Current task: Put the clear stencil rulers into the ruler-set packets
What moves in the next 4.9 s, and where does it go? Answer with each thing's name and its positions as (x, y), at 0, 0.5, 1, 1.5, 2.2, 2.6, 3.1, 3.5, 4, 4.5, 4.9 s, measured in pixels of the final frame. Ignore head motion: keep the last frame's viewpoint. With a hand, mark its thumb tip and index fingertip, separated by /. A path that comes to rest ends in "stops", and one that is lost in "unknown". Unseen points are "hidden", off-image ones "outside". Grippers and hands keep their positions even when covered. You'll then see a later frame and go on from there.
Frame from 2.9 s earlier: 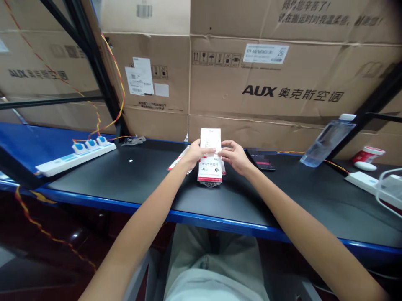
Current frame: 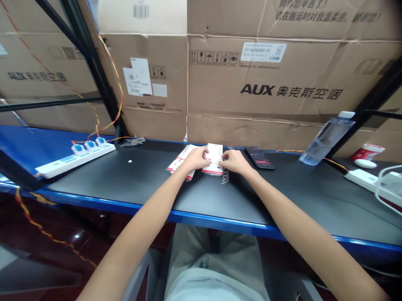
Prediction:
white and red ruler-set packet: (214, 159) (214, 154) (210, 148) (207, 151) (209, 153) (210, 154) (206, 152) (202, 152) (208, 152) (215, 156) (216, 156)
clear stencil ruler: (225, 169) (223, 162) (222, 156) (226, 149) (230, 145) (226, 150) (225, 166) (224, 167) (223, 163) (226, 160) (226, 158)
left hand: (209, 163)/(209, 156) (213, 147)/(205, 148) (214, 147)/(206, 144) (214, 155)/(204, 149) (216, 157)/(207, 150) (216, 155)/(207, 151) (214, 154)/(203, 150) (210, 149)/(196, 146) (215, 153)/(205, 149) (224, 159)/(213, 153) (223, 155)/(213, 152)
right hand: (220, 163)/(222, 162) (222, 151)/(219, 147) (221, 149)/(219, 144) (225, 143)/(225, 138) (232, 141)/(230, 139) (226, 146)/(223, 140) (220, 152)/(218, 148) (218, 153)/(218, 150) (219, 151)/(218, 151) (225, 147)/(224, 148) (226, 145)/(224, 144)

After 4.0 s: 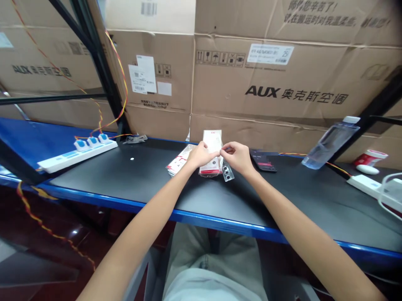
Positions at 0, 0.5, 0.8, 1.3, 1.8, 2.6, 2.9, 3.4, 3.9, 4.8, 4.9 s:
white and red ruler-set packet: (211, 152) (219, 157) (219, 156) (217, 150) (210, 146) (206, 149) (212, 157) (213, 156) (199, 151) (184, 156) (184, 156)
clear stencil ruler: (226, 164) (229, 160) (229, 158) (225, 151) hidden hidden hidden hidden hidden hidden hidden
left hand: (219, 153)/(208, 149) (227, 160)/(216, 154) (226, 156)/(216, 153) (223, 149)/(213, 146) unknown
right hand: (223, 151)/(222, 151) (229, 148)/(227, 149) (230, 145)/(228, 145) (226, 145)/(228, 142) (220, 149)/(221, 144) (216, 153)/(219, 152) (219, 152)/(224, 148) (219, 154)/(222, 147) (221, 153)/(225, 146) (234, 160)/(233, 155) (233, 160)/(232, 155)

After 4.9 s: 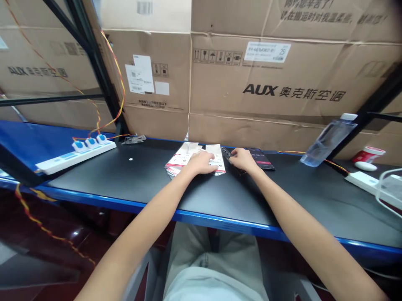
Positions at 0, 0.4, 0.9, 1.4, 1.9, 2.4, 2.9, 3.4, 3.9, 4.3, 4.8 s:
white and red ruler-set packet: (215, 159) (217, 162) (219, 160) (218, 152) (220, 146) (220, 145) (218, 146) (215, 145) (214, 146) (214, 144) (215, 149)
clear stencil ruler: (232, 160) (227, 157) (227, 154) (223, 147) (225, 144) (226, 142) (224, 144) (225, 145) (229, 122) (230, 123) (223, 145)
left hand: (217, 167)/(215, 160) (221, 175)/(221, 155) (220, 161)/(211, 150) (224, 151)/(211, 143) (224, 149)/(213, 144) (221, 147)/(214, 145) (221, 146)/(215, 148) (217, 146)/(215, 149) (217, 143)/(212, 149) (217, 143)/(211, 147) (218, 145)/(214, 151)
right hand: (232, 159)/(230, 154) (222, 160)/(224, 161) (226, 157)/(226, 157) (224, 147)/(222, 144) (228, 146)/(228, 142) (228, 146)/(228, 141) (224, 146)/(225, 142) (222, 147)/(221, 143) (226, 148)/(223, 134) (229, 143)/(226, 139) (225, 146)/(224, 143)

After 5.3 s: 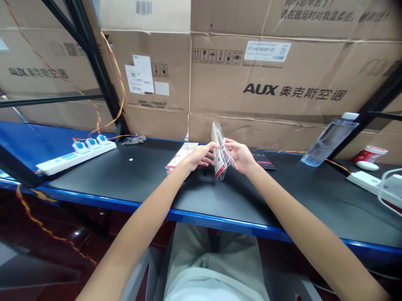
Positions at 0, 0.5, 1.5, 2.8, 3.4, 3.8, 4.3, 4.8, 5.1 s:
white and red ruler-set packet: (219, 150) (217, 153) (213, 158) (208, 151) (210, 156) (214, 157) stops
clear stencil ruler: (226, 149) (234, 131) (242, 128) (221, 154) (221, 152) hidden hidden hidden hidden
right hand: (224, 145)/(225, 142) (226, 139)/(230, 131) (232, 139)/(235, 129) (220, 154)/(219, 145) (220, 146)/(220, 145) (219, 146)/(219, 148) (216, 150)/(222, 158) (215, 151)/(216, 158) (215, 149)/(217, 160)

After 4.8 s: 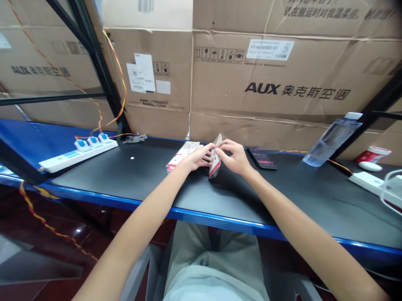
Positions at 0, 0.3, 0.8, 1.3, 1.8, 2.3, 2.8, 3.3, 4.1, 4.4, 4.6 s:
white and red ruler-set packet: (182, 156) (182, 156) (182, 156) (182, 156) (182, 156) (182, 156) (182, 156) (182, 156) (187, 159) (189, 159) (195, 159)
white and red ruler-set packet: (215, 156) (216, 156) (217, 154) (213, 145) (214, 147) (215, 151) (213, 153) (217, 151) (219, 161) stops
left hand: (217, 146)/(217, 151) (216, 145)/(216, 151) (216, 145)/(216, 149) (212, 146)/(212, 142) (216, 146)/(216, 143) (218, 150)/(219, 145) (215, 153)/(218, 150) (221, 155)/(221, 149) (198, 151)/(186, 147) (202, 153)/(189, 147) (208, 159)/(193, 148)
right hand: (216, 150)/(217, 157) (217, 148)/(218, 159) (219, 148)/(218, 157) (227, 141)/(228, 138) (229, 139)/(226, 141) (222, 146)/(222, 144) (218, 151)/(219, 151) (219, 150)/(221, 150) (222, 156)/(223, 155) (222, 157)/(223, 157) (222, 158)/(219, 158)

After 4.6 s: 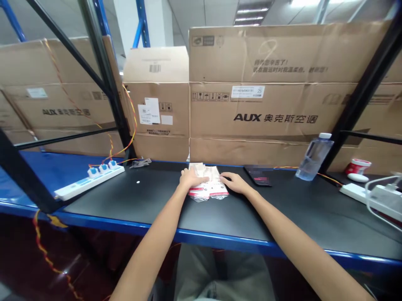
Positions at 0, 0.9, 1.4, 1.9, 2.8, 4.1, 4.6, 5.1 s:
white and red ruler-set packet: (197, 180) (200, 178) (200, 178) (200, 178) (200, 178) (200, 178) (203, 177) (203, 186)
left hand: (208, 179)/(194, 170) (187, 181)/(185, 175) (194, 215)/(188, 198) (215, 233)/(213, 211) (214, 234)/(216, 211) (215, 198)/(216, 197) (210, 172)/(214, 173) (195, 169)/(198, 168)
right hand: (221, 178)/(219, 178) (230, 187)/(230, 178) (242, 221)/(239, 201) (241, 233)/(240, 210) (243, 235)/(240, 211) (231, 198)/(223, 196) (228, 194)/(223, 195) (228, 195)/(221, 194)

